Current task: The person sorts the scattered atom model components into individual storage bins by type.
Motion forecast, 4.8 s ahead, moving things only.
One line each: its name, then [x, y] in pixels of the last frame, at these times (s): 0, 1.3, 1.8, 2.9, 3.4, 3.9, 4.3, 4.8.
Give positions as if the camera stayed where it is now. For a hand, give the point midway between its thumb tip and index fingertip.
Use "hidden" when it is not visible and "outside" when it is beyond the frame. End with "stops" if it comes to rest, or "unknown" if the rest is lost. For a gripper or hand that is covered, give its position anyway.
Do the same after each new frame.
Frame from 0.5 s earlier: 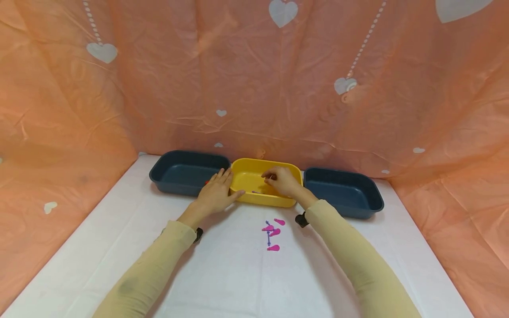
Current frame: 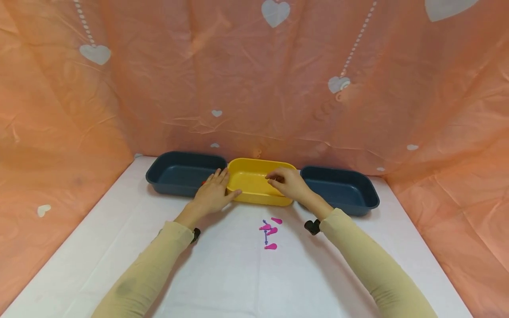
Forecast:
purple bond stick: [265, 223] [265, 223] [264, 223] [262, 204] [261, 180] [262, 172] [257, 189] [257, 189]
right hand: [265, 181] [259, 224] [258, 224] [257, 208] [257, 182] [257, 174] [259, 178] [264, 189]

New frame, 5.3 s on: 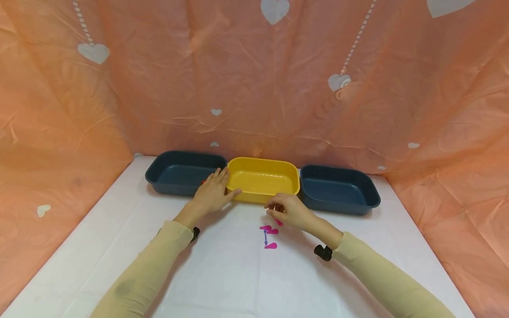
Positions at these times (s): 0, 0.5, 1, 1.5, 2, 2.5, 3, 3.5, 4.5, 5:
purple bond stick: [266, 238] [266, 238] [264, 242] [260, 241] [255, 240] [256, 240] [256, 231] [262, 204] [259, 178] hidden
right hand: [264, 212] [262, 232] [257, 239] [253, 243] [253, 243] [254, 241] [255, 234] [259, 207] [257, 179] [257, 180]

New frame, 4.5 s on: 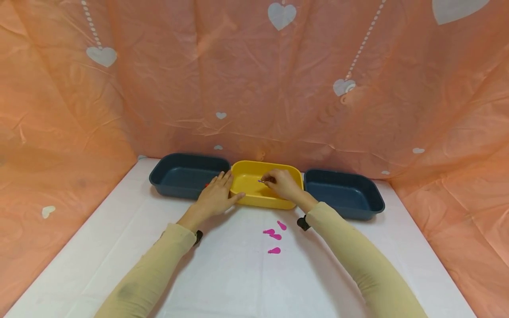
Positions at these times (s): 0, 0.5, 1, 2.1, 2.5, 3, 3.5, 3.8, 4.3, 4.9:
pink teardrop model piece: [270, 231] [270, 231] [270, 231] [270, 231] [270, 231] [271, 231] [271, 231] [271, 230] [274, 225] [300, 198]
right hand: [261, 183] [261, 183] [272, 180] [358, 186] [368, 194] [369, 198] unknown

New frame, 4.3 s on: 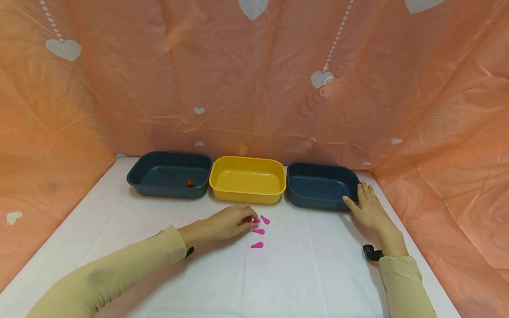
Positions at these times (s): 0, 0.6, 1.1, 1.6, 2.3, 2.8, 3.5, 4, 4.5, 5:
pink teardrop model piece: [256, 221] [281, 193] [301, 185] [310, 183] [299, 193] stops
left hand: [253, 226] [278, 198] [298, 188] [306, 184] [306, 180] [291, 190] [263, 228] [255, 236] stops

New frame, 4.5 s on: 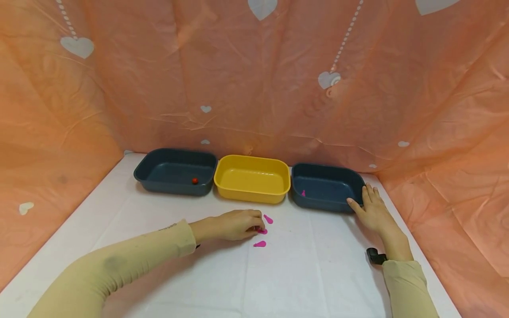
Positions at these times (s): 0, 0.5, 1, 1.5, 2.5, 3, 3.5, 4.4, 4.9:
pink teardrop model piece: [262, 231] [263, 231] [280, 215] [298, 189] [309, 179] hidden hidden hidden hidden
left hand: [258, 236] [259, 235] [275, 221] [293, 193] [305, 181] [306, 179] [307, 184] [275, 216] [267, 226]

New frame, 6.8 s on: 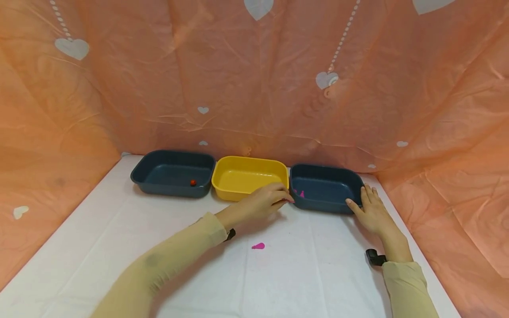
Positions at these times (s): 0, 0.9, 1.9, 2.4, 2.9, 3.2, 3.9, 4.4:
pink teardrop model piece: [289, 201] [311, 181] hidden hidden hidden hidden hidden hidden
left hand: [287, 204] [308, 184] [310, 185] [309, 191] [296, 206] [283, 220] [261, 246] [257, 249]

